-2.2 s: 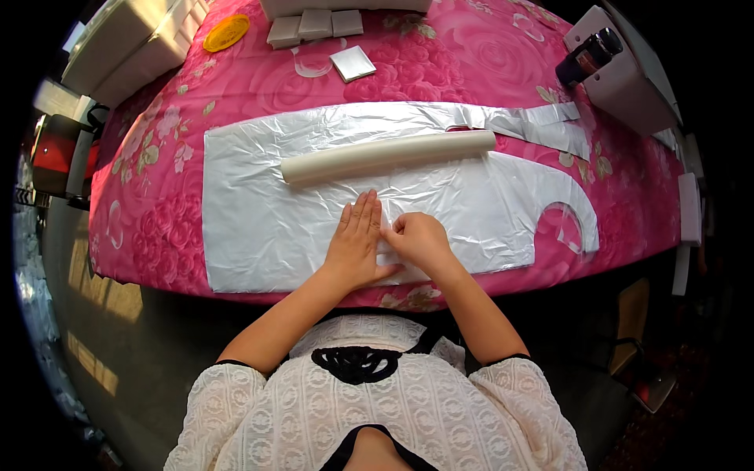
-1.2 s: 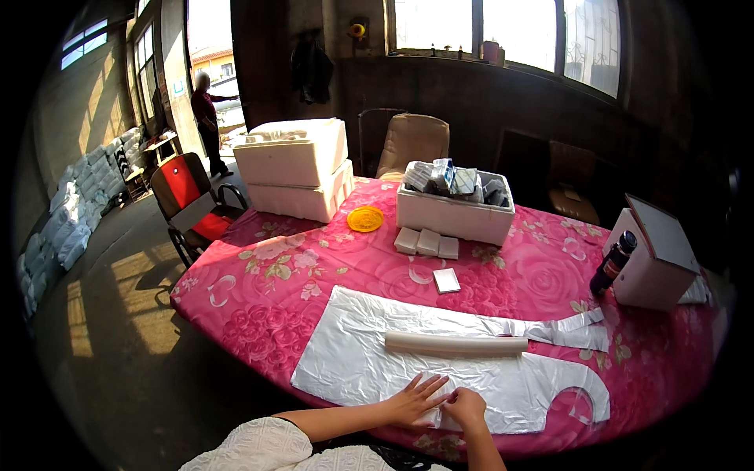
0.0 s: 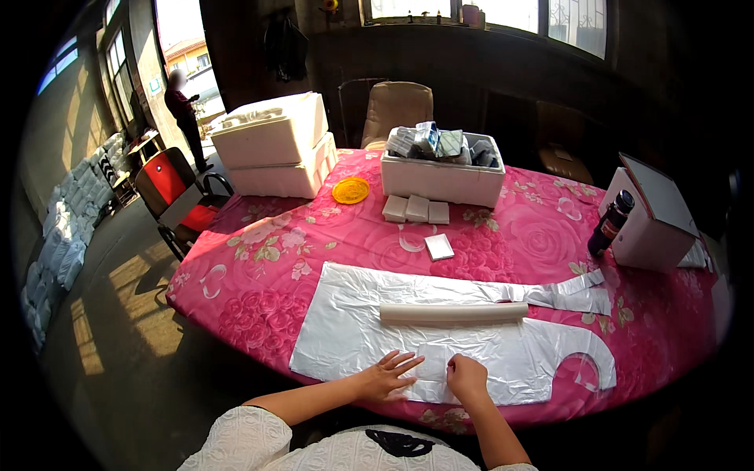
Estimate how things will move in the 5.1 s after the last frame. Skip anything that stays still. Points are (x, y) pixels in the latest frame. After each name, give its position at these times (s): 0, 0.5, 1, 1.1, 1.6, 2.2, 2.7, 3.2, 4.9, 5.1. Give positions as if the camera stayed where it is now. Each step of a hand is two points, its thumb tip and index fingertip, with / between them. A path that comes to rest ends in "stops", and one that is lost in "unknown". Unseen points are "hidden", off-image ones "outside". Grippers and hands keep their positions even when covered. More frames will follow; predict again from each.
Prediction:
white plastic tube: (454, 314) (454, 314) (454, 314) (454, 314) (454, 314) (461, 320) (471, 361) (464, 364) (475, 361) (481, 361)
folded white plastic apron: (429, 378) (403, 387) (388, 384) (392, 374) (444, 243) stops
white plastic apron: (424, 337) (424, 337) (424, 337) (424, 337) (424, 337) (424, 337) (424, 337) (424, 337) (417, 351) (425, 347)
left hand: (404, 398)/(415, 381) (378, 418)/(382, 420) (375, 403)/(374, 400) (380, 389)/(382, 373) (399, 384)/(404, 367) (405, 392)/(414, 377) (439, 384)/(448, 361) (462, 392)/(464, 347) (319, 328)/(323, 322) (392, 340)/(404, 324)
right hand: (444, 369)/(447, 366) (386, 380)/(398, 353) (391, 398)/(387, 389) (404, 373)/(404, 369) (449, 245)/(454, 244) (475, 331)/(470, 310) (467, 374)/(483, 354) (527, 368)/(535, 345) (460, 424)/(467, 432) (464, 425)/(469, 433)

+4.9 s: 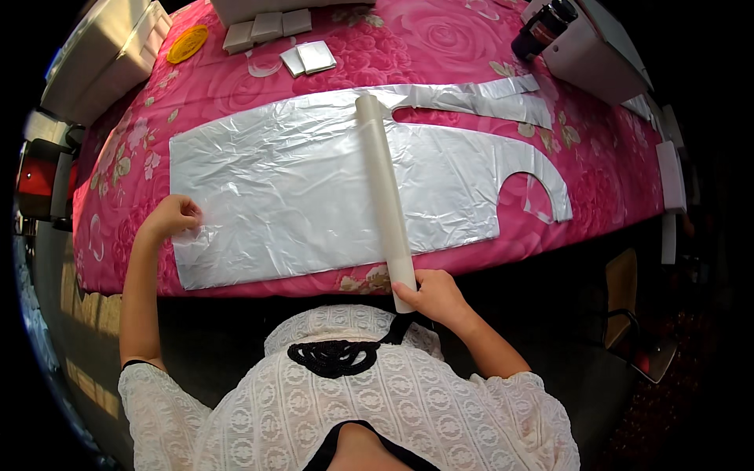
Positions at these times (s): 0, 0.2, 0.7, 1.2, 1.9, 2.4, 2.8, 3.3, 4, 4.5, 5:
white plastic tube: (388, 198) (395, 197) (398, 197) (396, 192) (396, 192) (396, 192) (397, 198) (262, 214) (199, 233) (243, 156) (283, 165)
white plastic apron: (318, 194) (320, 191) (316, 192) (312, 188) (311, 177) (307, 183) (305, 187) (254, 196) (198, 215) (248, 136) (288, 131)
left hand: (194, 220)/(197, 210) (269, 200)/(276, 173) (382, 227)/(375, 182) (382, 230)/(376, 185) (358, 206)/(344, 160) (169, 223)/(179, 205) (192, 227)/(190, 211) (191, 261)/(187, 241) (237, 308)/(229, 298) (269, 270)/(275, 252) (293, 270)/(300, 256)
right hand: (395, 285)/(408, 289) (400, 285)/(410, 289) (401, 243)/(418, 262) (432, 82)/(422, 83) (380, 69)/(387, 35) (156, 234)/(160, 185) (414, 222)/(399, 186) (263, 252)/(246, 233) (183, 224)/(189, 183) (212, 158)/(226, 144) (260, 145)/(266, 139)

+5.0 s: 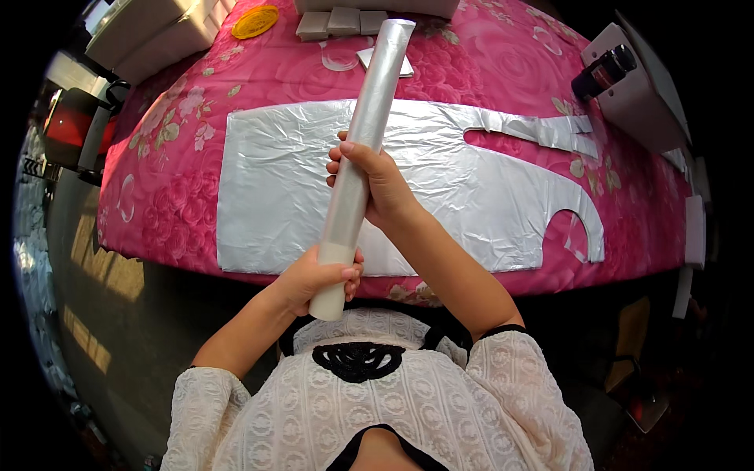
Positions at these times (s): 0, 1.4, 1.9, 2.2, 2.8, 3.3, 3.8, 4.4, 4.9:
white plastic tube: (359, 165) (340, 251) (336, 253) (339, 248) (324, 245) (376, 193) (399, 193) (383, 204) (376, 124)
white plastic apron: (366, 132) (356, 231) (354, 233) (380, 206) (409, 177) (381, 178) (381, 175) (374, 186) (376, 206)
left hand: (355, 272)/(359, 258) (319, 306)/(322, 300) (323, 295)/(328, 290) (315, 291)/(319, 289) (270, 261)/(285, 231) (365, 289)/(382, 240) (373, 303)/(387, 256) (383, 289)/(402, 263) (368, 295)/(388, 276)
right hand: (344, 141)/(341, 135) (404, 151)/(404, 158) (401, 166)/(404, 172) (440, 146)/(443, 153) (459, 114)/(461, 118) (401, 117)/(404, 119) (416, 211)/(411, 180) (406, 213)/(383, 190) (396, 174)/(375, 153)

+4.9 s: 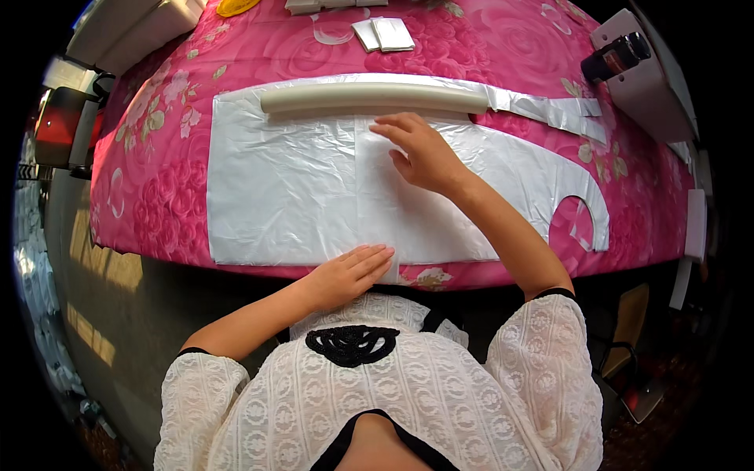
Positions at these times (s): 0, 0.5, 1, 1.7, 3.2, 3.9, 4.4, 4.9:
white plastic apron: (376, 188) (379, 204) (377, 183) (379, 188) (383, 185) (381, 183) (311, 282) (405, 28)
left hand: (368, 282)/(389, 263) (357, 265)/(375, 248) (354, 199)/(350, 169) (376, 216)/(374, 171) (381, 210)/(376, 163) (381, 220)/(357, 163) (316, 290)/(321, 289) (335, 239)/(336, 208)
right hand: (397, 155)/(375, 133) (397, 232)/(377, 213) (395, 189)/(396, 195) (394, 191)/(384, 163) (395, 180)/(406, 198) (397, 196)/(401, 170) (303, 290)/(293, 259) (411, 36)/(416, 38)

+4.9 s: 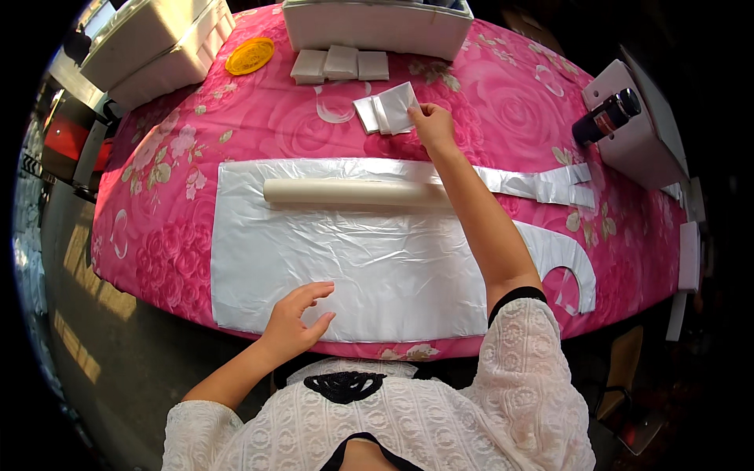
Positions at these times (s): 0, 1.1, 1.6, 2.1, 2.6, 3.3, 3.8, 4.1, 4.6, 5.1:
white plastic tube: (370, 193) (417, 256) (434, 273) (438, 273) (435, 263) (440, 269) stops
white plastic apron: (377, 245) (377, 245) (394, 252) (427, 265) (359, 249) (368, 259) (360, 252) (353, 250) (355, 260) (342, 250)
left hand: (329, 318)/(330, 290) (427, 322)/(438, 270) (447, 334)/(452, 284) (382, 283)/(385, 284) (257, 256)/(257, 246) (424, 300)/(428, 260) (420, 300)/(424, 259) (424, 301)/(423, 260) stops
right hand: (403, 114)/(409, 114) (488, 282)/(495, 252) (574, 263)/(579, 260) (399, 366)/(407, 348) (428, 362)/(441, 355) (433, 367)/(441, 360) (463, 174)/(451, 175) (582, 174)/(574, 159) (343, 179)/(346, 147) (311, 321)/(290, 282)

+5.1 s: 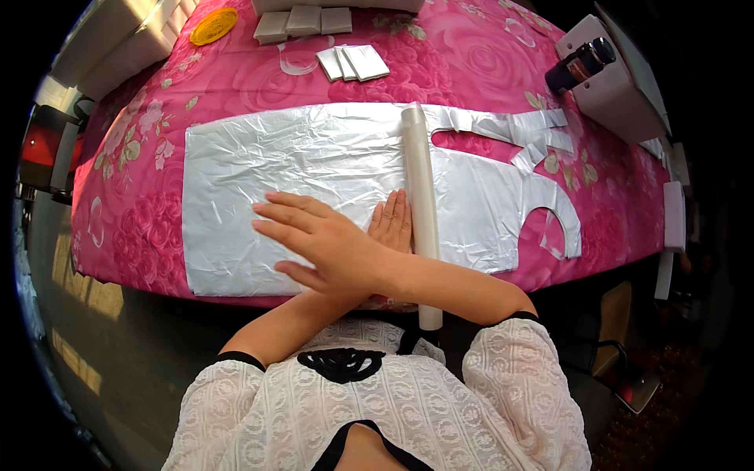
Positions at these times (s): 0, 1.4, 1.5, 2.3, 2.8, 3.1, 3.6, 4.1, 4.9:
white plastic tube: (423, 215) (225, 212) (223, 213) (286, 170) (326, 191) (320, 204) (311, 258) (308, 257) (354, 220)
white plastic apron: (324, 186) (215, 192) (213, 191) (273, 144) (328, 164) (326, 186) (326, 235) (332, 222) (372, 193)
left hand: (417, 248)/(415, 203) (246, 308)/(226, 298) (246, 309)/(227, 300) (287, 311)/(310, 288) (316, 296)/(329, 285) (291, 254)/(317, 268) (289, 313)/(298, 316) (278, 316)/(292, 316) (327, 256)/(347, 226)
right hand: (292, 265)/(269, 221) (186, 227)/(173, 204) (190, 224)/(180, 196) (252, 162)/(260, 149) (301, 187)/(305, 173) (295, 214)/(305, 196) (379, 146)/(377, 148) (391, 142)/(390, 148) (402, 113)/(401, 115)

